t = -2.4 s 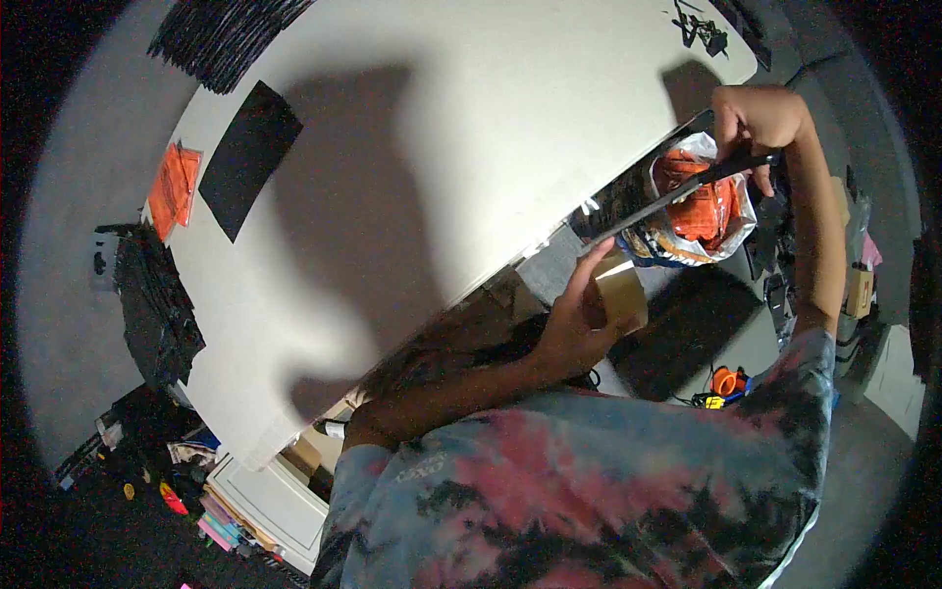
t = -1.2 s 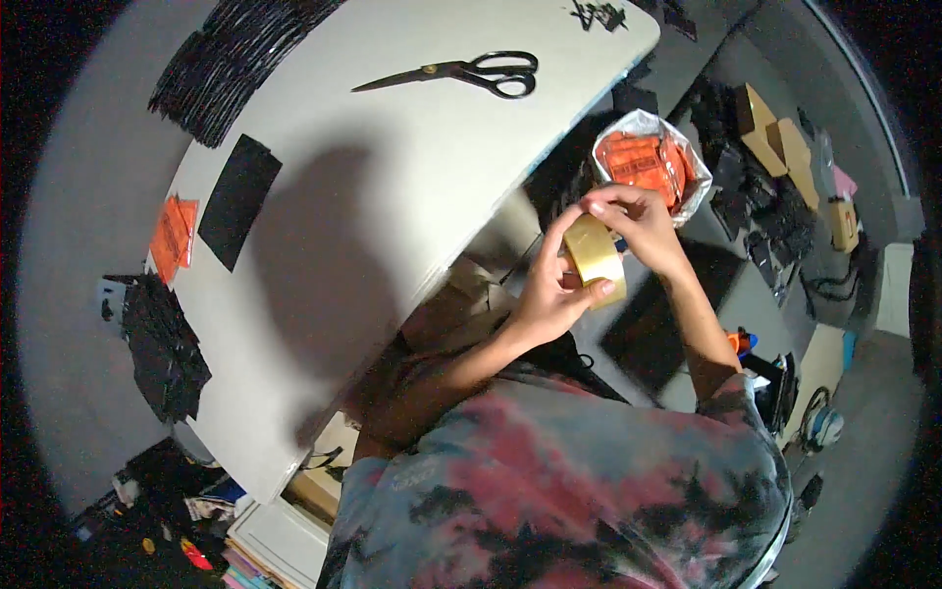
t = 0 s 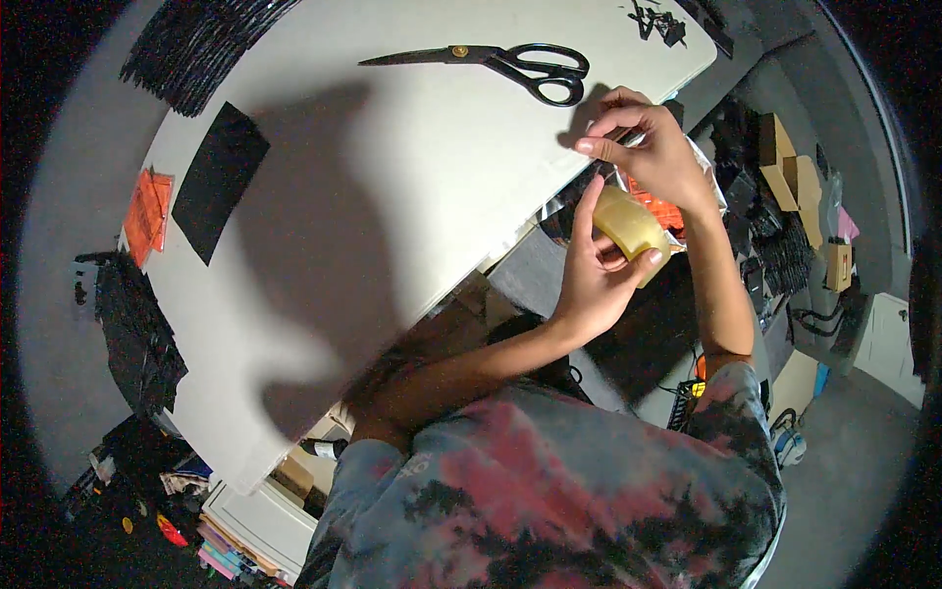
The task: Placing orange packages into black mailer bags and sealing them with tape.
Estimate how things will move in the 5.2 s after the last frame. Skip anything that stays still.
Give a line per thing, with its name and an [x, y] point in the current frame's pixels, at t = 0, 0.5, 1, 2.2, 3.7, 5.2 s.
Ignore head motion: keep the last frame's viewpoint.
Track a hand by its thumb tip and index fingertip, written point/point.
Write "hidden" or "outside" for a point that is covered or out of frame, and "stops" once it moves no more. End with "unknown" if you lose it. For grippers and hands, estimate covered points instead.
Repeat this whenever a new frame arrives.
black scissors: [486, 57] [486, 57] [486, 57] [484, 60] [689, 120] [659, 126]
roll of clear packing tape: [630, 231] [623, 230] [617, 227] [599, 224] [606, 220] [613, 239]
left hand: [654, 256]/[597, 180] [646, 257]/[591, 181] [640, 253]/[588, 181] [625, 251]/[582, 188] [630, 249]/[585, 173] [638, 259]/[605, 191]
right hand: [578, 146]/[589, 143] [571, 150]/[585, 142] [570, 141]/[602, 117] [552, 90]/[539, 56] [753, 132]/[710, 123] [725, 134]/[686, 116]

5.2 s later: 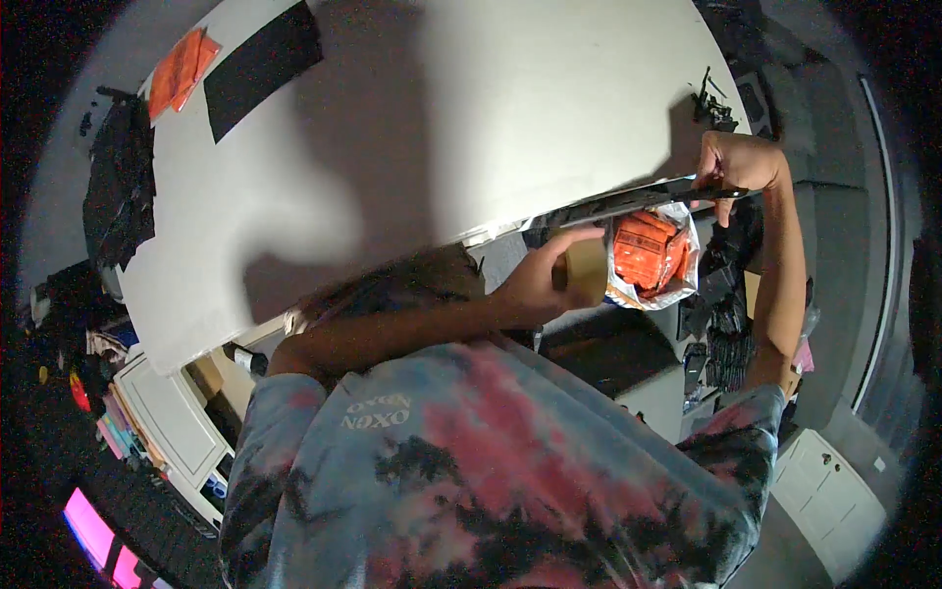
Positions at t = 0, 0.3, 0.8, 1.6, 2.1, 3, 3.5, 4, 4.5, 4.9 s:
black scissors: [670, 196] [633, 95] [553, 39] stops
roll of clear packing tape: [583, 271] [580, 270] [584, 261] [589, 270] [624, 253] [623, 251] [622, 251] [620, 250] [616, 245] [607, 234]
left hand: [597, 298]/[595, 228] [593, 301]/[595, 233] [595, 286]/[596, 221] [596, 298]/[593, 219] [626, 270]/[620, 208] [632, 266]/[616, 198] [630, 267]/[615, 201] [629, 266]/[614, 201] [628, 266]/[613, 201] [616, 263]/[609, 210]
right hand: [725, 230]/[699, 199] [674, 149]/[665, 127] [643, 122]/[641, 103] [600, 230]/[601, 234] [648, 215]/[653, 215] [620, 176]/[630, 175] [617, 174]/[629, 177] [615, 173]/[632, 176] [635, 159]/[657, 167] [587, 254]/[617, 156]

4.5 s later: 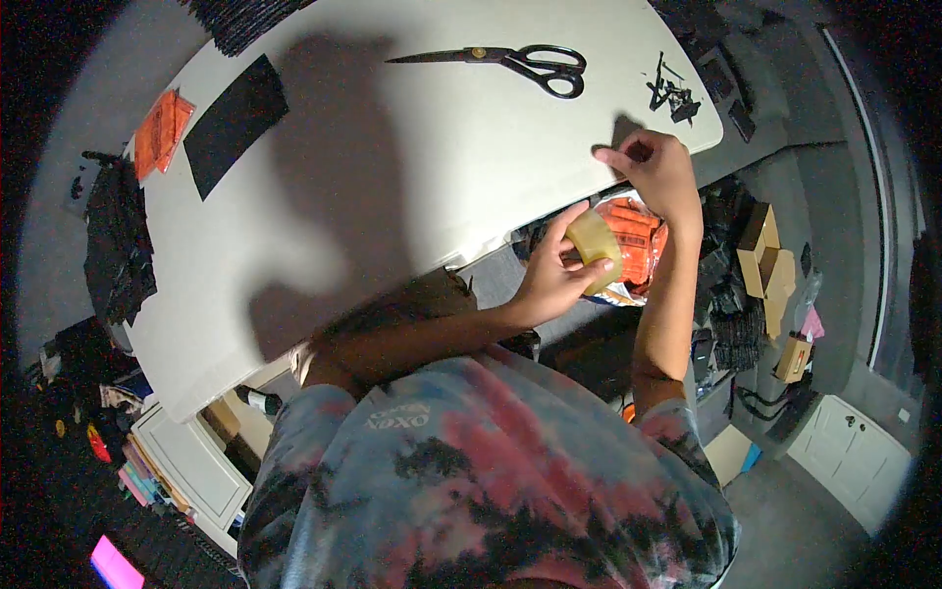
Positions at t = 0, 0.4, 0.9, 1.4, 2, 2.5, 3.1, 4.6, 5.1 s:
black scissors: [499, 56] [499, 56] [503, 58] [689, 130] [695, 194] [666, 182] [656, 181] [555, 35] [555, 35]
roll of clear packing tape: [593, 247] [584, 238] [591, 249] [595, 250] [590, 248] [592, 250] [593, 250] [337, 145] [308, 186]
left hand: [608, 266]/[584, 205] [596, 265]/[583, 213] [606, 265]/[584, 207] [605, 266]/[582, 205] [600, 264]/[578, 204] [604, 268]/[582, 209] [609, 270]/[591, 215] [391, 161]/[394, 88] [366, 179]/[343, 109]
right hand: [596, 160]/[622, 163] [558, 262]/[575, 162] [558, 79]/[544, 54] [709, 195]/[691, 152] [746, 232]/[713, 206] [736, 213]/[696, 185] [725, 211]/[693, 182] [399, 83]/[402, 55] [371, 130]/[383, 119]

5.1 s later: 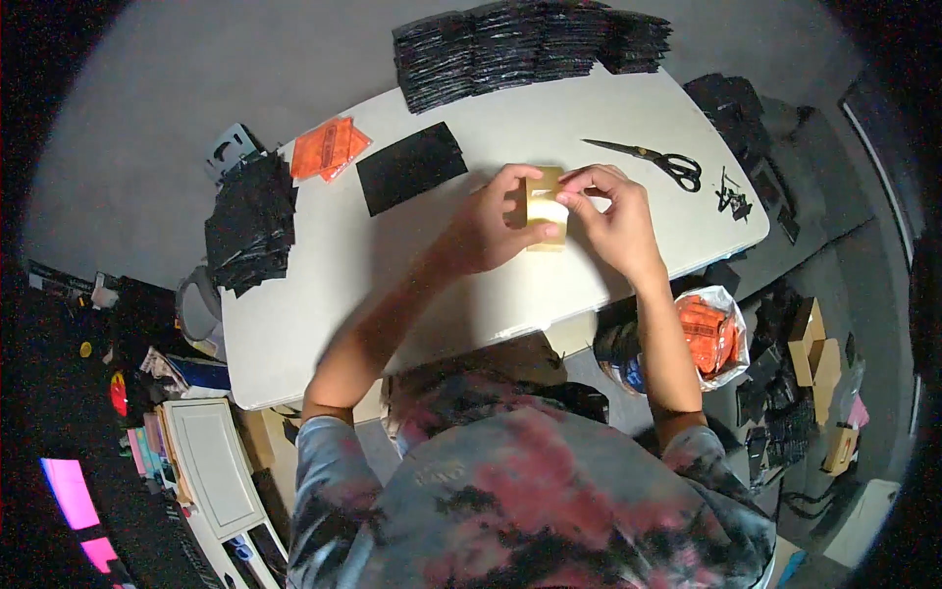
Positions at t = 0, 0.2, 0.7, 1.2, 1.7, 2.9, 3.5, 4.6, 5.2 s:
roll of clear packing tape: [546, 208] [548, 211] [541, 210] [558, 207] [649, 184] [668, 164] stops
black mailer bag: [412, 168] [412, 168] [412, 168] [412, 168] [412, 168] [412, 168] [420, 175] [407, 217] [411, 218]
orange package: [325, 149] [325, 149] [325, 149] [325, 149] [325, 149] [325, 149] [325, 149] [330, 150] [479, 142]
left hand: [550, 229]/[541, 178] [553, 213]/[537, 187] [540, 197]/[528, 189] [539, 197]/[536, 191] [599, 189]/[602, 162] [591, 166]/[604, 162] [395, 184]/[391, 170] [426, 218]/[414, 191] [433, 221]/[412, 188]
right hand: [562, 196]/[568, 192] [565, 204]/[573, 198] [550, 204]/[562, 186] [554, 235]/[600, 172] [664, 220]/[653, 150] [681, 187]/[662, 152] [437, 161]/[451, 136] [320, 153]/[327, 119] [477, 157]/[483, 117]

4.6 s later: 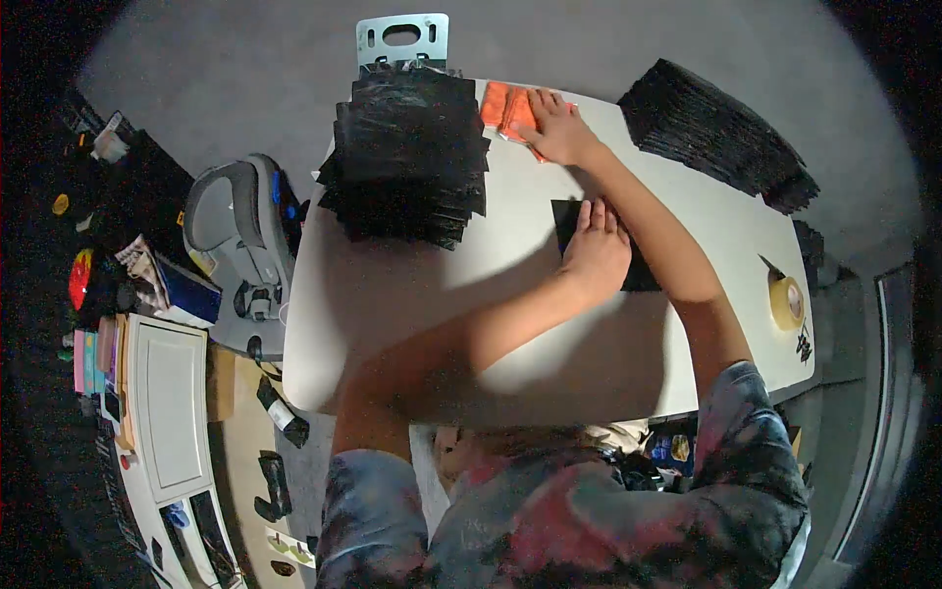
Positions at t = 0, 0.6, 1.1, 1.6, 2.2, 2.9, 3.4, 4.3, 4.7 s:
black mailer bag: [603, 247] [626, 257] [611, 263] [613, 254] [613, 257] [613, 251] stops
orange package: [533, 118] [680, 211] [706, 230] [706, 230] [706, 230] [702, 223] [700, 298] [706, 297] [717, 294]
left hand: [614, 256]/[606, 220] [635, 269]/[620, 220] [595, 276]/[592, 222] [601, 282]/[596, 220] [598, 284]/[594, 219] [589, 263]/[582, 204] [648, 281]/[665, 269] [668, 310]/[674, 292] [690, 293]/[689, 276]
right hand: [518, 113]/[536, 82] [671, 222]/[682, 187] [594, 284]/[601, 217] [608, 285]/[622, 211] [602, 292]/[617, 219] [686, 221]/[696, 193] [678, 305]/[691, 258] [700, 345]/[707, 326] [721, 312]/[719, 305]

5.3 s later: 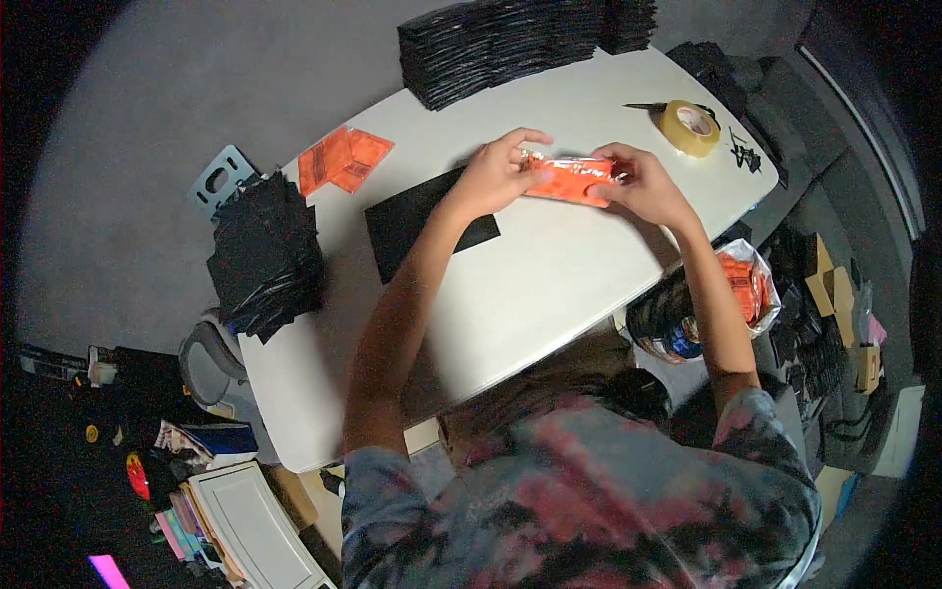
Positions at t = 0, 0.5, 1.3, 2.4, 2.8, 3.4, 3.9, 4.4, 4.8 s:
black mailer bag: [424, 224] [424, 224] [527, 210] [512, 216] [542, 230] [525, 210] [509, 201] [512, 223] [537, 185]
orange package: [571, 178] [578, 165] [623, 218] [606, 241] [601, 248] [580, 215] [553, 193] hidden hidden
left hand: [548, 167]/[549, 151] [493, 158]/[490, 141] [519, 200]/[515, 188] [548, 227]/[560, 210] [535, 230]/[554, 220] [523, 188]/[538, 175] [515, 186]/[526, 173] [547, 205]/[546, 168] [547, 165]/[523, 140]
right hand: [589, 192]/[588, 158] [605, 183]/[612, 174] [642, 235]/[648, 215] [613, 236]/[617, 224] [612, 230]/[608, 226] [575, 232]/[588, 195] [542, 227]/[557, 163] [582, 226]/[593, 188] [574, 148]/[579, 137]

